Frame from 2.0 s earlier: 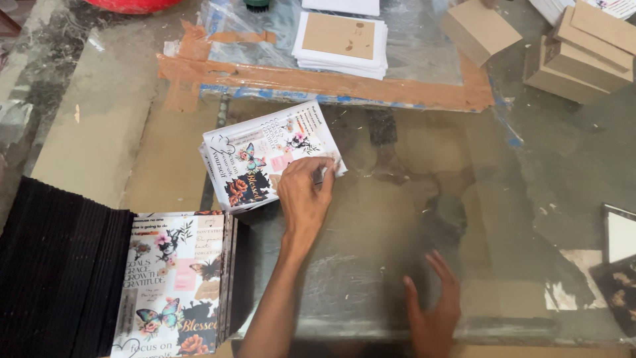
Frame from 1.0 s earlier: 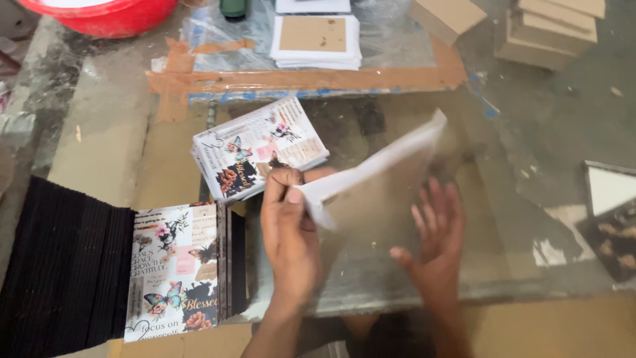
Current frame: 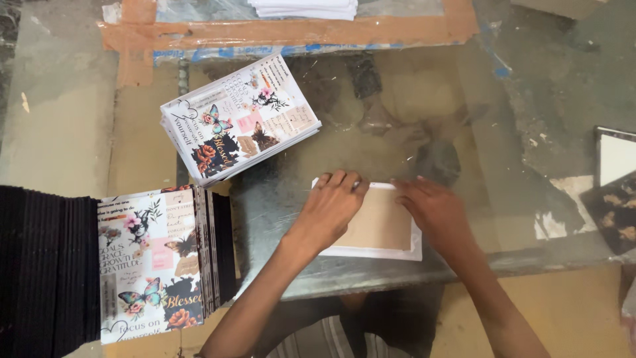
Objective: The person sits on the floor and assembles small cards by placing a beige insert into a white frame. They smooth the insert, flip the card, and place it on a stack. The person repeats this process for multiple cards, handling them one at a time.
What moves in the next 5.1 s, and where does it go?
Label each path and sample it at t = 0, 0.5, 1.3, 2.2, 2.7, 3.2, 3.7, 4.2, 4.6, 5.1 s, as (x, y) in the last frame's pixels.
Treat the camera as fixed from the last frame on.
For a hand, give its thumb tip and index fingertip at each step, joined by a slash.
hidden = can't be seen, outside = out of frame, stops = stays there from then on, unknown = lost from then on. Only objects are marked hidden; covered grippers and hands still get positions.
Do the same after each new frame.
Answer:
floral paper-covered card with beige board: (370, 220) (363, 215) (361, 226) (388, 233) (379, 240) (374, 232) (369, 239) (393, 236) (378, 253) (368, 254)
left hand: (337, 206)/(361, 185) (342, 212)/(351, 196) (345, 205)/(330, 209) (351, 219)/(375, 192) (354, 224)/(376, 207) (351, 231)/(365, 210) (344, 213)/(341, 192) (363, 240)/(364, 224) (337, 198)/(358, 199) (338, 201)/(345, 226)
right hand: (400, 201)/(394, 183) (398, 210)/(394, 203) (372, 247)/(425, 181) (397, 219)/(401, 201) (407, 221)/(410, 209) (393, 225)/(393, 213) (373, 258)/(417, 205) (408, 233)/(413, 203) (408, 212)/(392, 216) (411, 210)/(393, 222)

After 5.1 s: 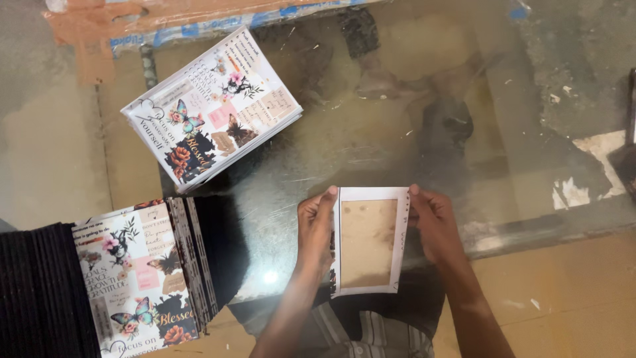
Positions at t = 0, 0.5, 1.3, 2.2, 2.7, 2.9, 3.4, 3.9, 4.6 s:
floral paper-covered card with beige board: (369, 240) (373, 236) (357, 234) (357, 247) (349, 250) (350, 256) (352, 255) (409, 214) (383, 220)
left hand: (333, 188)/(343, 214) (338, 195)/(345, 186) (333, 186)/(338, 178) (342, 194)/(347, 187) (376, 179)/(368, 158) (385, 126)/(385, 99) (371, 189)/(346, 174) (370, 238)/(381, 219) (355, 191)/(367, 194)
right hand: (415, 188)/(396, 202) (398, 192)/(390, 182) (388, 181)/(410, 179) (364, 239)/(359, 194) (356, 237)/(394, 184) (355, 239)/(403, 184) (353, 287)/(385, 198) (422, 202)/(421, 187) (438, 179)/(419, 188)

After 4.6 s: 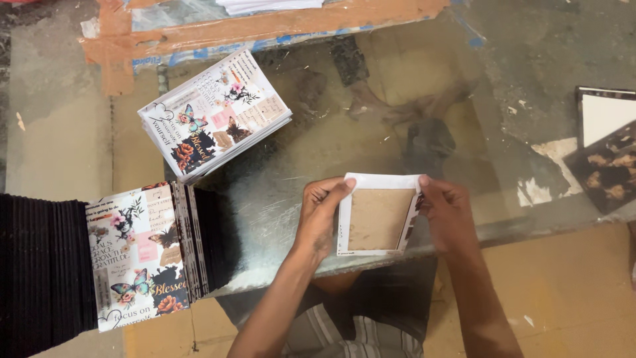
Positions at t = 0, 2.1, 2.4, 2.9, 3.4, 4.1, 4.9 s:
floral paper-covered card with beige board: (379, 215) hidden (359, 223) (342, 237) (345, 239) (335, 237) hidden

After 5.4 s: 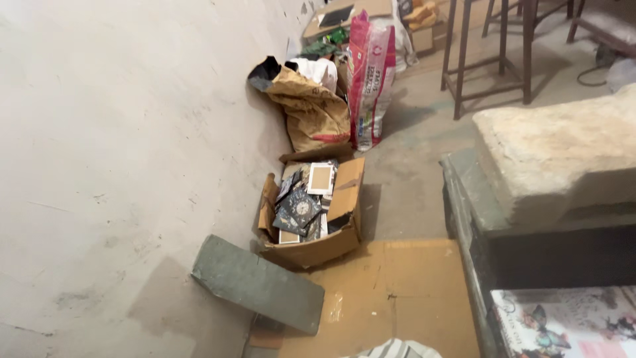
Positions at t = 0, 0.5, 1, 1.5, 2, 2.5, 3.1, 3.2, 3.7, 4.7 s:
floral paper-covered card with beige board: hidden hidden outside outside outside outside (593, 355) stops

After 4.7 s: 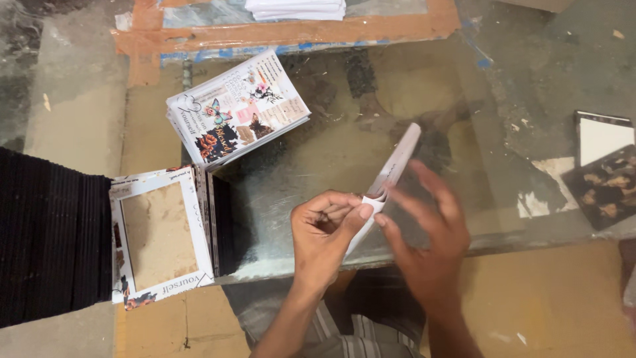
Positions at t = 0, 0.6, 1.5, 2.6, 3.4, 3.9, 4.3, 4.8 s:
floral paper-covered card with beige board: (388, 179) (334, 187) (111, 320) (376, 223) (365, 179) (367, 173) (381, 167) (386, 192)
floral paper-covered card with beige board: hidden (388, 218) (238, 9) (264, 102) stops
left hand: (364, 210)/(362, 206) (317, 196)/(322, 200) outside (344, 240)/(364, 217) (336, 208)/(348, 188) (345, 178)/(335, 163) (357, 210)/(357, 198) (351, 210)/(378, 191)
right hand: (378, 217)/(394, 190) (381, 235)/(391, 228) outside (393, 229)/(386, 209) (383, 208)/(376, 190) (364, 226)/(403, 172) (401, 228)/(406, 214) (407, 218)/(400, 193)

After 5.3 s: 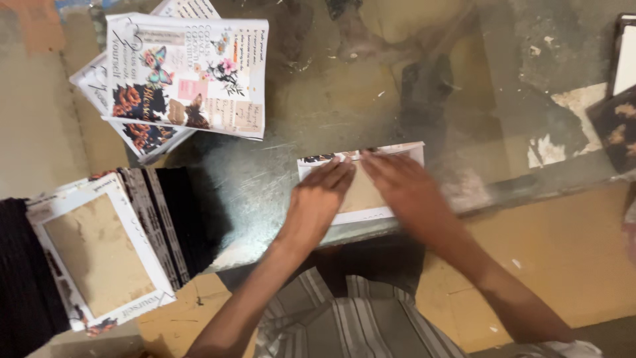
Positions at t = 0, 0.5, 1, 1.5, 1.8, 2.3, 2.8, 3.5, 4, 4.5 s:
floral paper-covered card with beige board: (362, 184) (346, 194) (369, 187) (372, 180) (370, 182) (370, 186) (366, 187) (376, 191) (356, 204) (351, 214)
left hand: (335, 189)/(348, 165) (343, 209)/(326, 163) (360, 153)/(338, 144) (341, 158)/(361, 156) (334, 134)/(354, 147) (343, 135)/(350, 147) (341, 122)/(367, 133) (361, 156)/(373, 136) (343, 176)/(347, 136) (339, 188)/(344, 164)
right hand: (383, 188)/(374, 159) (363, 220)/(390, 166) (369, 217)/(419, 160) (415, 173)/(401, 163) (428, 137)/(403, 143) (414, 134)/(406, 138) (408, 136)/(403, 141) (413, 134)/(406, 143) (387, 161)/(386, 151) (366, 210)/(367, 163)

